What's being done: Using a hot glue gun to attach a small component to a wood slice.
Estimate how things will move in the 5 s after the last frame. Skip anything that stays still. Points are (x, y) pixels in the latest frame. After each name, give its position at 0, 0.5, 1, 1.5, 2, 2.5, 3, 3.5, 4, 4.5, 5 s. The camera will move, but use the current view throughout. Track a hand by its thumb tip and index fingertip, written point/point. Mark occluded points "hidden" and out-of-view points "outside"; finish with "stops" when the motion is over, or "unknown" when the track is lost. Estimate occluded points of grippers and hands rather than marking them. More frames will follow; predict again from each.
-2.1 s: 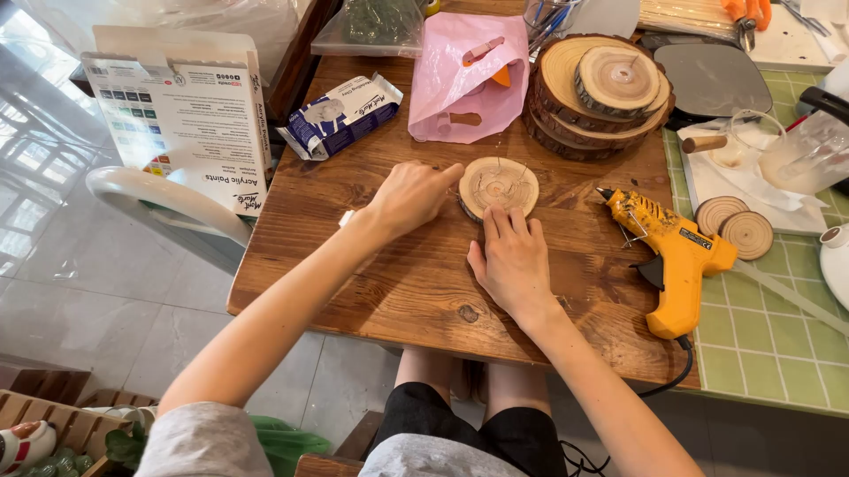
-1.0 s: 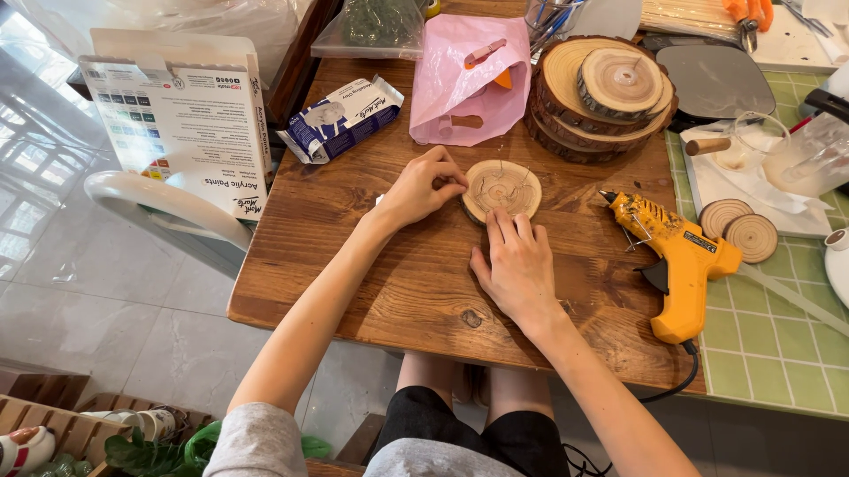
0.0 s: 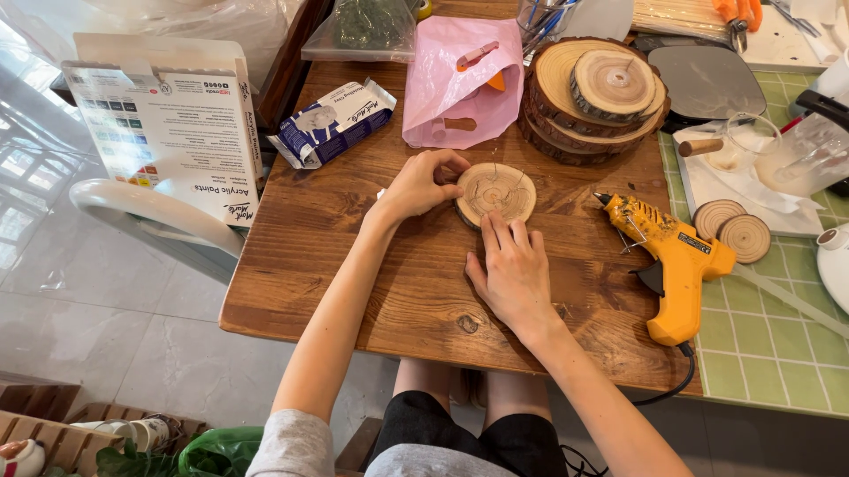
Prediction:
yellow hot glue gun: (677, 250) (677, 250) (677, 250) (677, 250) (677, 250) (677, 250) (677, 250) (677, 250) (677, 250) (681, 252) (694, 254)
wire string lights with small white battery box: (381, 193) (382, 202) (374, 204) (370, 209) (365, 216) stops
round pale wood slice: (495, 195) (495, 195) (495, 195) (495, 195) (495, 195) (495, 195) (495, 195) (495, 195) (504, 208) stops
left hand: (462, 193)/(467, 167) (429, 149)/(445, 146) (402, 133)/(412, 125) (434, 156)/(439, 147) (453, 184)/(461, 175) (469, 198)/(463, 189) (473, 199)/(466, 192) (474, 199)/(466, 181) (482, 215)/(476, 186) stops
right hand: (470, 256)/(489, 217) (471, 257)/(491, 218) (469, 259)/(490, 219) (470, 258)/(490, 220) (471, 259)/(491, 220) (471, 260)/(492, 220) (470, 259)/(492, 218) (471, 259)/(492, 218) (490, 270)/(502, 235) (664, 284)/(720, 285) (706, 292)/(708, 294)

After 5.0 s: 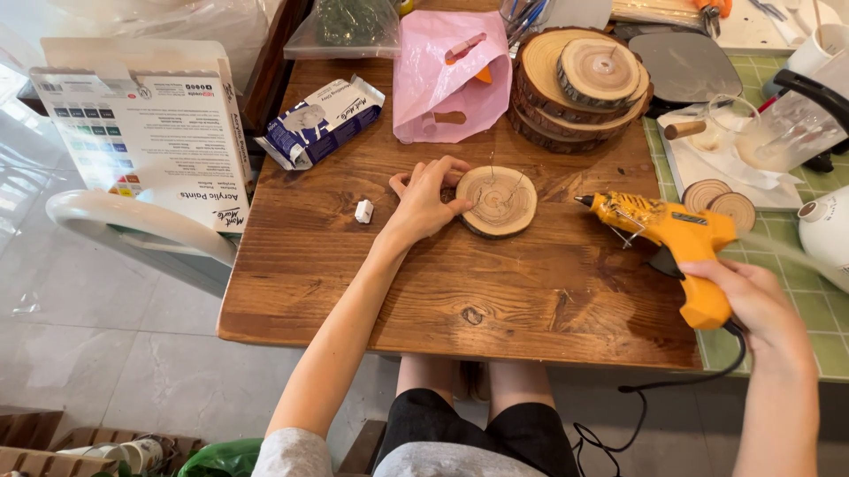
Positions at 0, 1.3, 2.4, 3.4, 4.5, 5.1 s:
yellow hot glue gun: (677, 232) (593, 231) (586, 238) (586, 239) (630, 217) (597, 232)
right hand: (690, 268)/(691, 269) (594, 290)/(579, 256) (586, 291)/(574, 272) (585, 292)/(574, 274) (624, 273)/(608, 240) (589, 283)/(584, 264)

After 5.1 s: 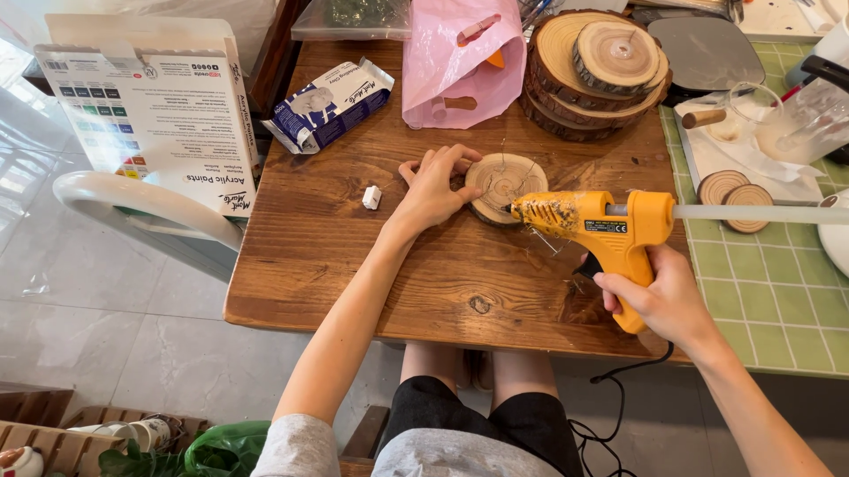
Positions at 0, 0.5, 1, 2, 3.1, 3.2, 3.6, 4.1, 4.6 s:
yellow hot glue gun: (610, 227) (624, 231) (639, 228) (684, 227) stops
round pale wood slice: (507, 187) (507, 187) (507, 187) (507, 187) (484, 194) (488, 190) (508, 200) stops
left hand: (482, 194)/(479, 160) (482, 194)/(477, 161) (483, 193)/(478, 162) (481, 198)/(477, 150) (480, 220)/(443, 200) (483, 216)/(443, 195) (501, 226)/(461, 206) (469, 221)/(464, 208) (476, 238)/(470, 233)
right hand: (599, 279)/(595, 259) (614, 280)/(607, 262) (630, 278)/(624, 248) (680, 241)/(679, 265) (523, 216)/(526, 179) (516, 244)/(508, 222) (518, 272)/(516, 222) (520, 268)/(515, 223) (513, 272)/(506, 228)

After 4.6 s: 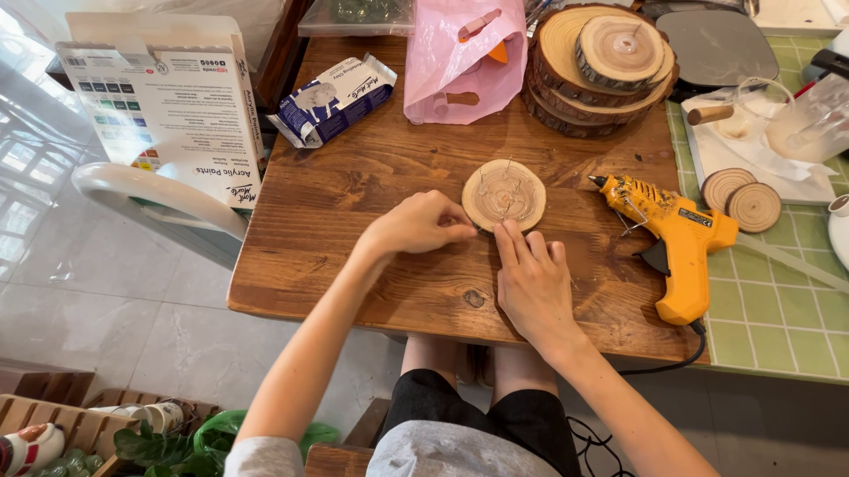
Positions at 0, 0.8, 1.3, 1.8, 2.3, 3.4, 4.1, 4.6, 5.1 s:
wire string lights with small white battery box: hidden hidden (402, 158) (414, 203) (425, 243) (461, 242) (468, 224) (463, 231) (463, 231)
left hand: (472, 233)/(467, 229) (455, 197)/(466, 202) (418, 201)/(443, 182) (421, 213)/(421, 209) (469, 204)/(473, 210) (474, 188)/(470, 196) (493, 182)/(486, 159) (425, 181)/(427, 159) (478, 204)/(469, 174)

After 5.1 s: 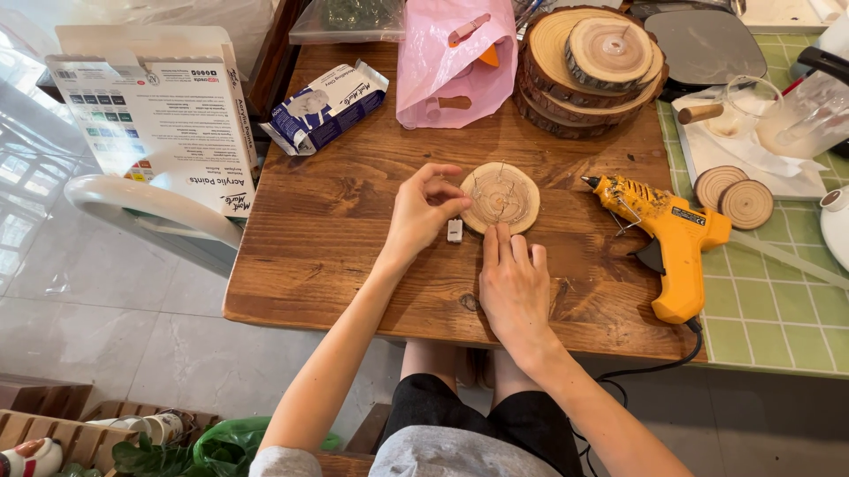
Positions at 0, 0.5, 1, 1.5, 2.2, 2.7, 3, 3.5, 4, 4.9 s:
wire string lights with small white battery box: (454, 231) (409, 231) (363, 231) (407, 252) (430, 247) hidden hidden hidden hidden hidden
left hand: (469, 202)/(459, 172) (392, 182)/(407, 167) (448, 212)/(448, 210) (479, 212)/(482, 212) (484, 195)/(484, 194) (482, 190)/(484, 190) (481, 187)/(480, 190) (479, 206)/(485, 193) (486, 205)/(485, 202) (490, 210)/(494, 201)

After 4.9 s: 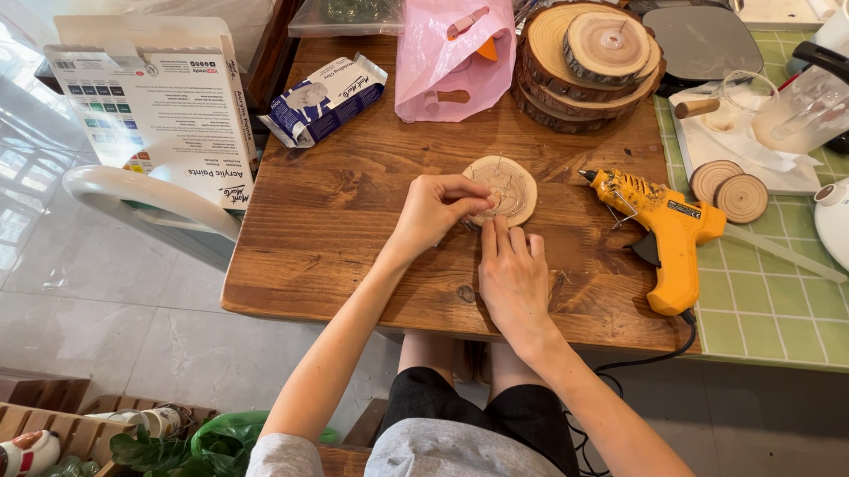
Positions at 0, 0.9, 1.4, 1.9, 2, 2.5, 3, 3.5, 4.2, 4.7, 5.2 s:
wire string lights with small white battery box: hidden hidden hidden hidden hidden hidden hidden (429, 244) (425, 247) (409, 246) (393, 244)
left hand: (485, 202)/(489, 193) (480, 207)/(483, 202) (482, 205)/(482, 198) (473, 209)/(481, 200) (473, 209)/(478, 201) (473, 206)/(474, 202) (470, 204)/(468, 199) (466, 204)/(470, 200) (470, 196)/(475, 187) (465, 214)/(468, 200) (481, 204)/(479, 199)

